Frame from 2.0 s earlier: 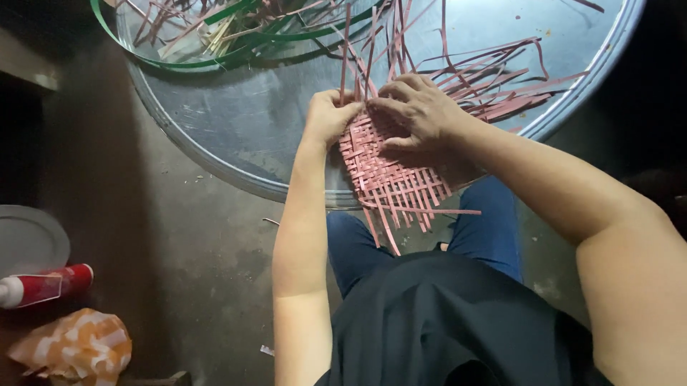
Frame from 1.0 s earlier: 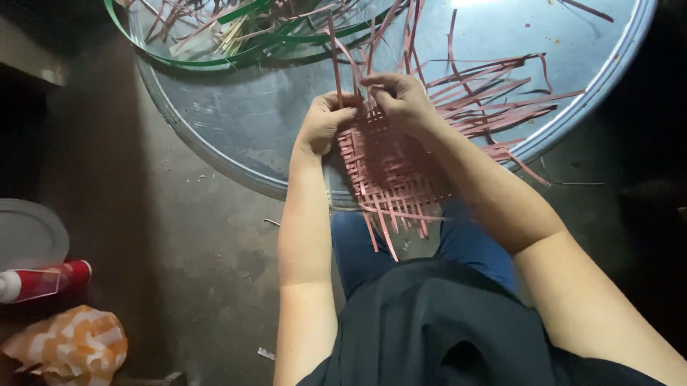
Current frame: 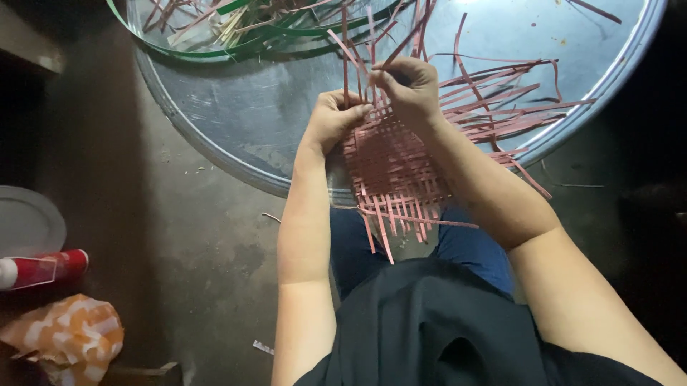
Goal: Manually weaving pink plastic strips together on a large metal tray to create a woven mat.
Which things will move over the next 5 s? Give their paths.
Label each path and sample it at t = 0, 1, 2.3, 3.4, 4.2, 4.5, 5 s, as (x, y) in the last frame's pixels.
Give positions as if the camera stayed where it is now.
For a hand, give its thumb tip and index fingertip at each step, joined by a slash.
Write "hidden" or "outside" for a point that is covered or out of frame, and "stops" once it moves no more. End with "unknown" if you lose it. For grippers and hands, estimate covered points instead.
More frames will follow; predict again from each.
pink woven plastic mat: (393, 163) (393, 154) (398, 153) (395, 152) (402, 155) (396, 153) (398, 135)
left hand: (372, 108)/(367, 106) (363, 95)/(359, 86) (375, 114)/(354, 102) (370, 122)/(357, 98) (370, 125)/(364, 115) (369, 121)/(361, 118) (381, 163)/(391, 132)
right hand: (372, 71)/(371, 71) (385, 128)/(387, 129) (382, 91)/(390, 95) (381, 100)/(380, 96) (377, 106)/(380, 102) (381, 101)/(385, 97) (416, 62)/(394, 57)

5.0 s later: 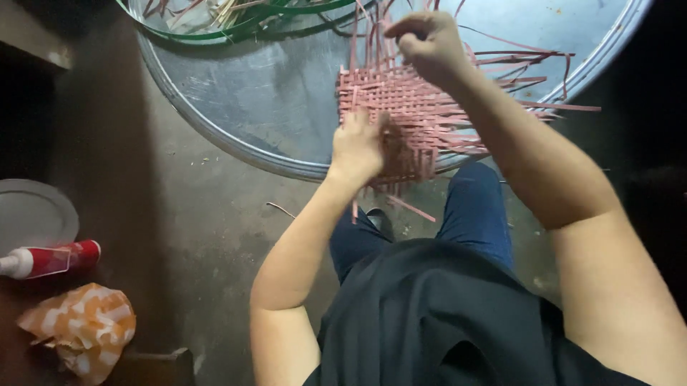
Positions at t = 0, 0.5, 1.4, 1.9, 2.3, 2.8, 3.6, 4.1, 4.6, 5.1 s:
pink woven plastic mat: (391, 116) (359, 96) (339, 90) (348, 94) (344, 100) (347, 102) (341, 102) (344, 101) stops
left hand: (375, 144)/(384, 113) (338, 110)/(345, 102) (360, 97)/(341, 88) (378, 133)/(363, 96) (379, 132)/(392, 126) (379, 146)/(391, 140) (378, 140)/(387, 128) (382, 119)/(379, 118) (376, 117)/(369, 123) (379, 121)/(372, 124)

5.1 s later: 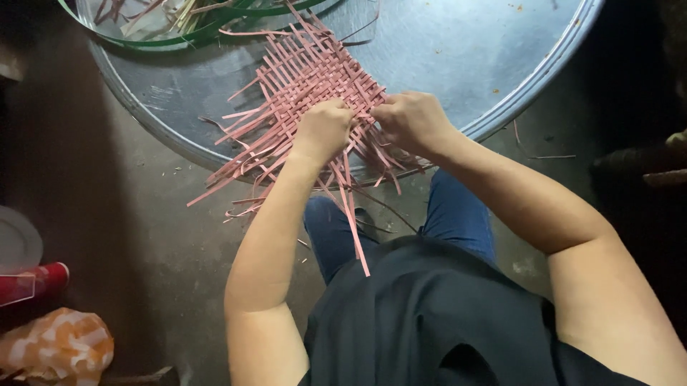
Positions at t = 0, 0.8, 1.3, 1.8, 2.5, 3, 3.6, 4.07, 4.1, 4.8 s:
right hand: (382, 121)/(379, 119) (381, 114)/(378, 118) (376, 120)/(374, 121) (370, 117)/(374, 113) (373, 125)/(373, 120) (367, 119)/(370, 118) (373, 122)/(370, 124) (372, 128)/(385, 130) (372, 128)/(385, 128) (376, 121)/(372, 119)

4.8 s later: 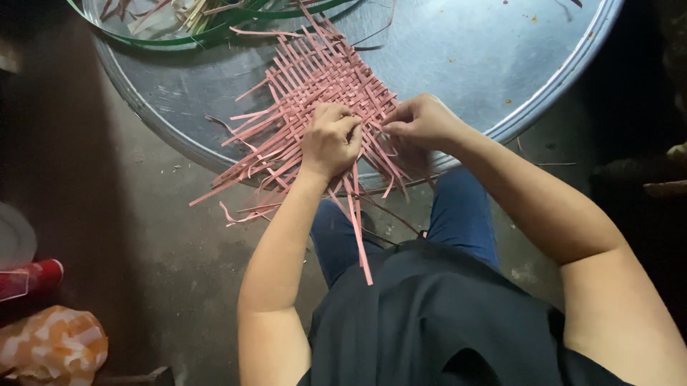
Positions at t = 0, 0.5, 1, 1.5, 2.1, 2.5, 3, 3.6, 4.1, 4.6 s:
left hand: (357, 125)/(358, 124) (361, 125)/(356, 123) (363, 158)/(360, 124) (358, 158)/(367, 123) (357, 157)/(364, 126) (353, 157)/(363, 127) (359, 151)/(374, 130) (360, 153)/(374, 130) (359, 134)/(359, 124) (348, 104)/(344, 95)
right hand: (384, 128)/(379, 125) (370, 126)/(372, 117) (355, 112)/(354, 107) (363, 81)/(356, 88) (333, 44)/(329, 49) (324, 53)/(333, 52) (341, 79)/(350, 78) (340, 79)/(343, 80) (383, 78)/(369, 78) (390, 85)/(394, 49)

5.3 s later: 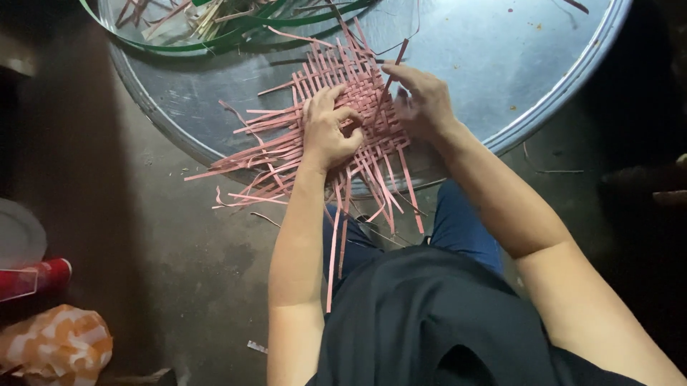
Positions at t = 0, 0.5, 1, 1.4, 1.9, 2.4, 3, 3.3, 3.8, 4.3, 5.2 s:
left hand: (357, 131)/(360, 125) (362, 117)/(361, 117) (365, 116)/(356, 120) (365, 116)/(356, 120) (365, 116)/(356, 121) (365, 116)/(355, 121) (364, 117)/(356, 120) (366, 118)/(355, 122) (361, 120)/(353, 123) (363, 130)/(360, 126) (360, 127)/(355, 122)
right hand: (404, 91)/(383, 65) (386, 94)/(380, 89) (387, 128)/(375, 122) (385, 124)/(377, 118) (388, 131)/(376, 134) (386, 127)/(377, 128) (381, 131)/(375, 136) (377, 130)/(373, 127) (384, 127)/(377, 125) (387, 132)/(383, 134) (378, 130)/(378, 124)

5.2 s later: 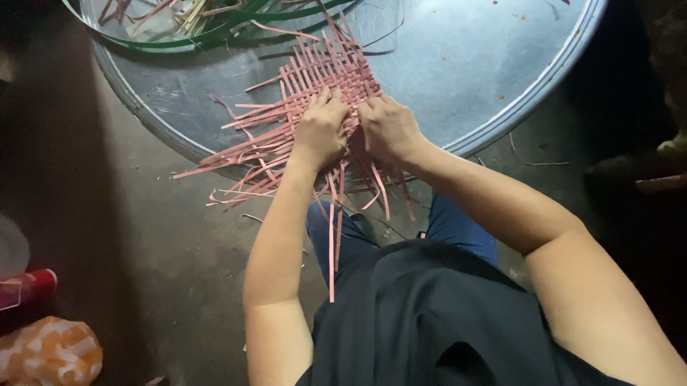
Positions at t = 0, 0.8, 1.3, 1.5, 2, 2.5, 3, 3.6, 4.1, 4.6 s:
left hand: (350, 122)/(345, 117) (351, 123)/(345, 118) (349, 127)/(345, 119) (348, 124)/(344, 120) (347, 123)/(343, 110) (345, 124)/(345, 123) (346, 124)/(344, 121) (348, 124)/(351, 117) (348, 124)/(350, 117) (338, 106)/(339, 109)
right hand: (368, 124)/(368, 118) (366, 125)/(366, 117) (364, 119)/(361, 116) (367, 119)/(362, 119) (368, 98)/(357, 88) (348, 66)/(345, 55) (364, 84)/(362, 85) (363, 104)/(354, 103) (361, 108)/(359, 113) (359, 105)/(362, 103)

